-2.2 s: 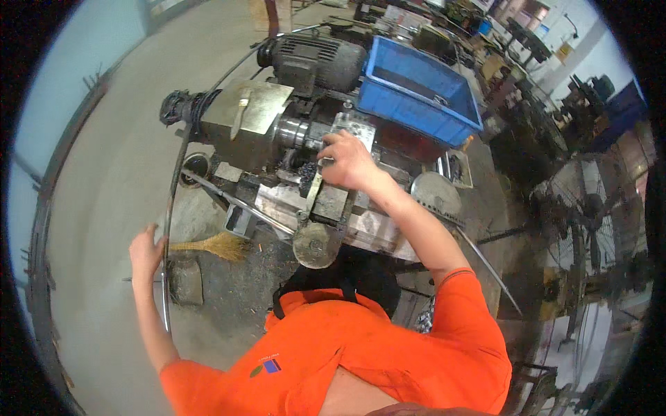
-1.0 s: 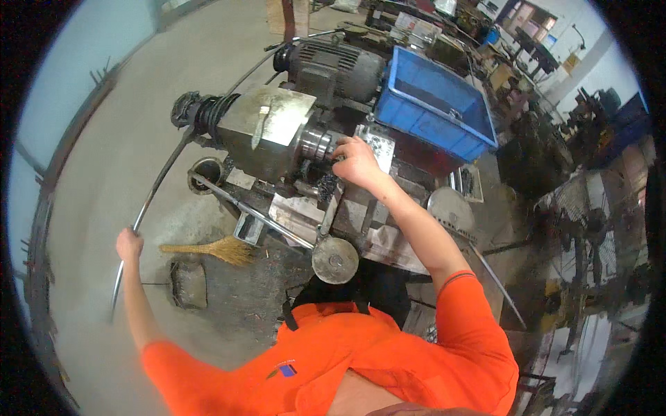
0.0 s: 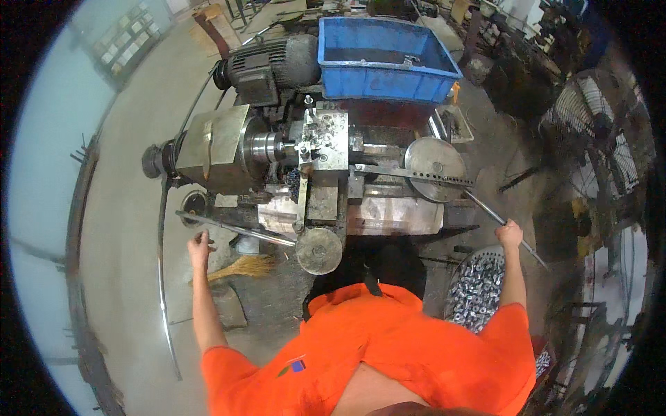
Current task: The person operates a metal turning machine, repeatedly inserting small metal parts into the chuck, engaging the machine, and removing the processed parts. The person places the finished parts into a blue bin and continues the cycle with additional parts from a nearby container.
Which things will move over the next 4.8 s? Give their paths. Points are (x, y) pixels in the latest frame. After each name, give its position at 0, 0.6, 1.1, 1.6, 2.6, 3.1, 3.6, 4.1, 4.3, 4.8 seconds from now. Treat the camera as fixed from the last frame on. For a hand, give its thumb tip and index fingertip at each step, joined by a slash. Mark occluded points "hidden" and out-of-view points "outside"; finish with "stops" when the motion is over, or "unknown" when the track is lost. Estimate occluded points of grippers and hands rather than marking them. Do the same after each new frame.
long curved steel chuck lever: (161, 244) (161, 244) (161, 244) (161, 244) (161, 244) (180, 248) (176, 233) stops
steel feed lever with disc and perforated link: (503, 224) (463, 245) (488, 224) (514, 220) stops
small metal part: (288, 148) (288, 148) (288, 148) (288, 148) (288, 148) (280, 146) (347, 48) hidden hidden hidden
left hand: (208, 230)/(208, 235) (209, 214)/(213, 224) (213, 217)/(216, 226) (235, 243)/(227, 240) (233, 250)/(226, 248) (197, 278)/(184, 286) (193, 265)/(190, 266) (185, 262)/(187, 264) stops
right hand: (501, 229)/(507, 225) (454, 278)/(462, 270) (496, 241)/(504, 231) (469, 240)/(483, 217) (389, 179)/(384, 161) (286, 165)/(287, 157) (349, 83)/(341, 57) (450, 224)/(453, 212) (495, 254)/(500, 248) (490, 256)/(495, 256)

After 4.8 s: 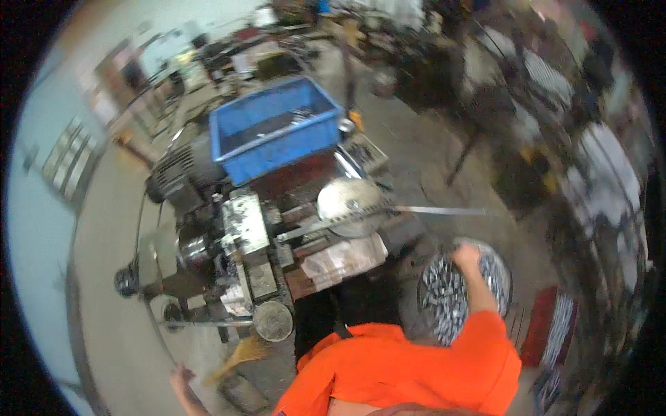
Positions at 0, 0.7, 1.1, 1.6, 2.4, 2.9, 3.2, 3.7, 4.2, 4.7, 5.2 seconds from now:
long curved steel chuck lever: (159, 335) (164, 335) (162, 331) (169, 344) (171, 350) (149, 356) (156, 356) stops
steel feed lever with disc and perforated link: (439, 210) (439, 210) (439, 210) (439, 210) (439, 210) (439, 210) (439, 210) (451, 209) (431, 249) (414, 265) (453, 210)
small metal part: hidden hidden (451, 230) (234, 244) (215, 235) (222, 233) (220, 240) stops
left hand: (181, 362)/(181, 365) (183, 358)/(183, 360) (183, 357)/(184, 358) (195, 376)/(183, 374) (202, 387)/(196, 389) (158, 391)/(155, 391) (191, 346)/(185, 346) (217, 333)/(212, 329) (185, 313)/(190, 318) (186, 311)/(196, 317) (191, 312)/(199, 317)
right hand: (455, 254)/(461, 251) (460, 250)/(468, 243) (457, 232)/(452, 233) (259, 255)/(242, 250) (222, 244)/(224, 239) (230, 239)/(228, 234) (329, 210)/(322, 200) (445, 213)/(445, 197) (445, 272)/(451, 262) (422, 295)/(427, 288) (455, 214)/(460, 195)

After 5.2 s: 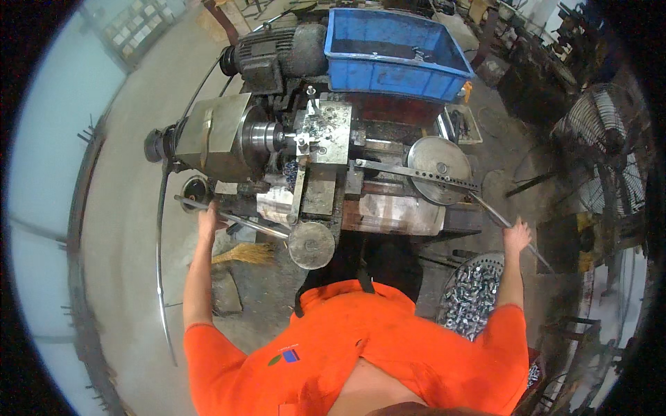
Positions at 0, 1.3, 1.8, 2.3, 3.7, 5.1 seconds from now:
long curved steel chuck lever: (159, 234) (159, 234) (159, 234) (175, 224) (163, 204) (178, 235)
left hand: (213, 199)/(219, 207) (250, 232)/(241, 232) (199, 231)/(192, 226) (190, 263)/(180, 272) (174, 243)/(172, 246) (193, 283)/(182, 282)
right hand: (508, 230)/(521, 216) (440, 237)/(440, 225) (307, 150)/(303, 136) (285, 150)/(288, 142) (494, 269)/(500, 269) (297, 146)/(295, 140)

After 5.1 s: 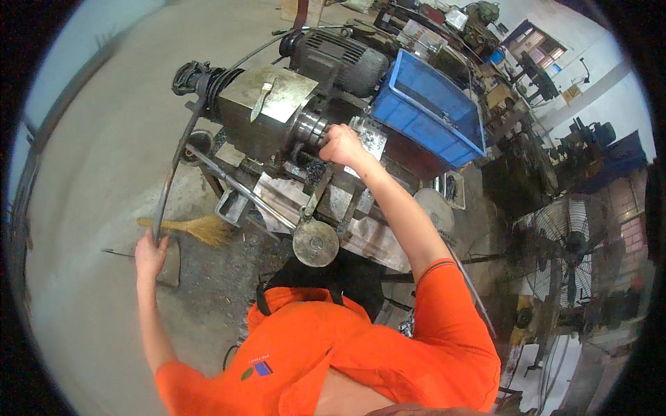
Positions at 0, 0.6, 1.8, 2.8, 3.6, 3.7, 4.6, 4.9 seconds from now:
long curved steel chuck lever: (168, 182) (157, 170) (144, 167) stops
steel feed lever with disc and perforated link: (473, 293) hidden (466, 283) (423, 292) (471, 286) stops
small metal part: (328, 133) (331, 131) (317, 138) (317, 138) (317, 138) (317, 138) (317, 138) (311, 132)
left hand: (164, 239)/(152, 234) (134, 223)/(130, 221) (205, 202)/(202, 196) (212, 157)/(205, 168) (209, 195)/(201, 192) (222, 203)/(213, 196) (202, 195)/(197, 191) (130, 198)/(128, 208)
right hand: (327, 149)/(326, 143) (326, 134)/(328, 135) (463, 292)/(469, 287) (405, 322)/(410, 320) (433, 288)/(454, 275) (422, 297)/(438, 285) (381, 180)/(380, 164) (316, 146)/(318, 139)

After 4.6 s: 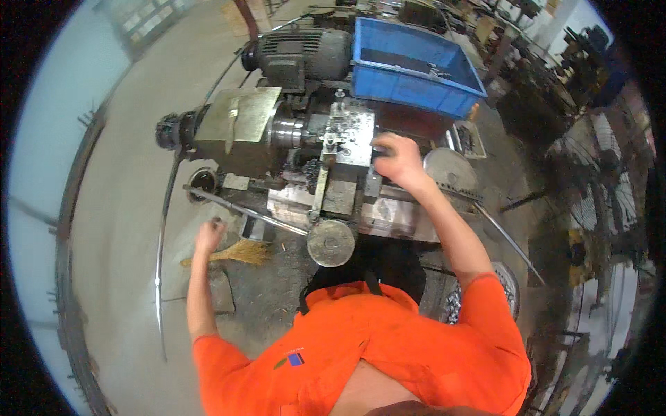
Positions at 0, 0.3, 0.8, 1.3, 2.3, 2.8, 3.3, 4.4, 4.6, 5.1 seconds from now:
long curved steel chuck lever: (163, 224) (164, 216) (184, 214) (180, 201) (179, 198) (185, 232) (185, 232) (177, 215) (152, 218) (167, 216)
small metal part: (311, 135) (303, 133) (349, 98) hidden hidden hidden hidden hidden hidden hidden
small metal part: hidden hidden hidden hidden hidden (421, 235) (351, 214) (315, 132) (316, 132) (309, 138)
left hand: (224, 225)/(219, 223) (160, 250)/(161, 259) (194, 255)/(190, 260) (184, 240)/(182, 242) (182, 238)/(180, 247) (289, 204)/(292, 203) (346, 217)/(342, 226) (191, 266)/(183, 269) (147, 261)/(144, 258) (217, 233)/(211, 230)
right hand: (380, 160)/(374, 145) (307, 147)/(308, 139) (354, 108)/(361, 104) (446, 189)/(445, 174) (499, 280)/(502, 281) (427, 248)/(423, 230) (362, 247)/(348, 228) (312, 137)/(318, 135) (311, 137)/(318, 136) (413, 185)/(413, 177)

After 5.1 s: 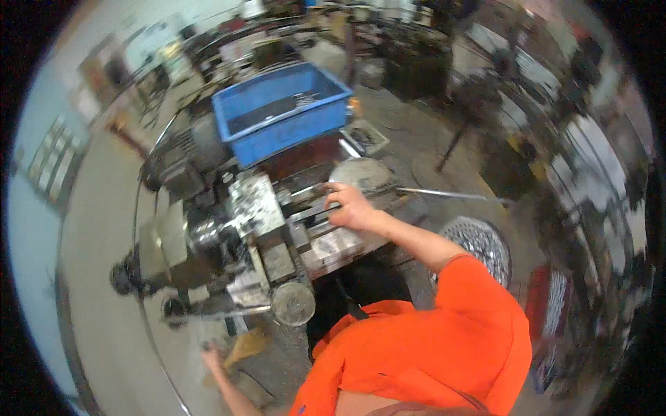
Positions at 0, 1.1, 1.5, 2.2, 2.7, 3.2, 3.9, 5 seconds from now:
long curved steel chuck lever: (153, 343) (153, 343) (153, 343) (153, 343) (153, 343) (153, 343) (160, 342) (164, 326)
steel feed lever with disc and perforated link: (454, 194) (428, 233) (421, 245) (453, 190) (457, 194) stops
left hand: (209, 342)/(203, 342) (192, 309)/(195, 314) (190, 305)/(194, 312) (193, 306)/(199, 309) (235, 320)/(226, 326) (237, 326)/(228, 328) (192, 373)/(190, 383) (180, 354)/(180, 357)
right hand: (332, 215)/(329, 208) (444, 260)/(448, 255) (433, 274)/(437, 271) (450, 197)/(455, 182) (414, 259)/(413, 244) (389, 228)/(383, 216) (229, 238)/(227, 230) (471, 218)/(472, 213)

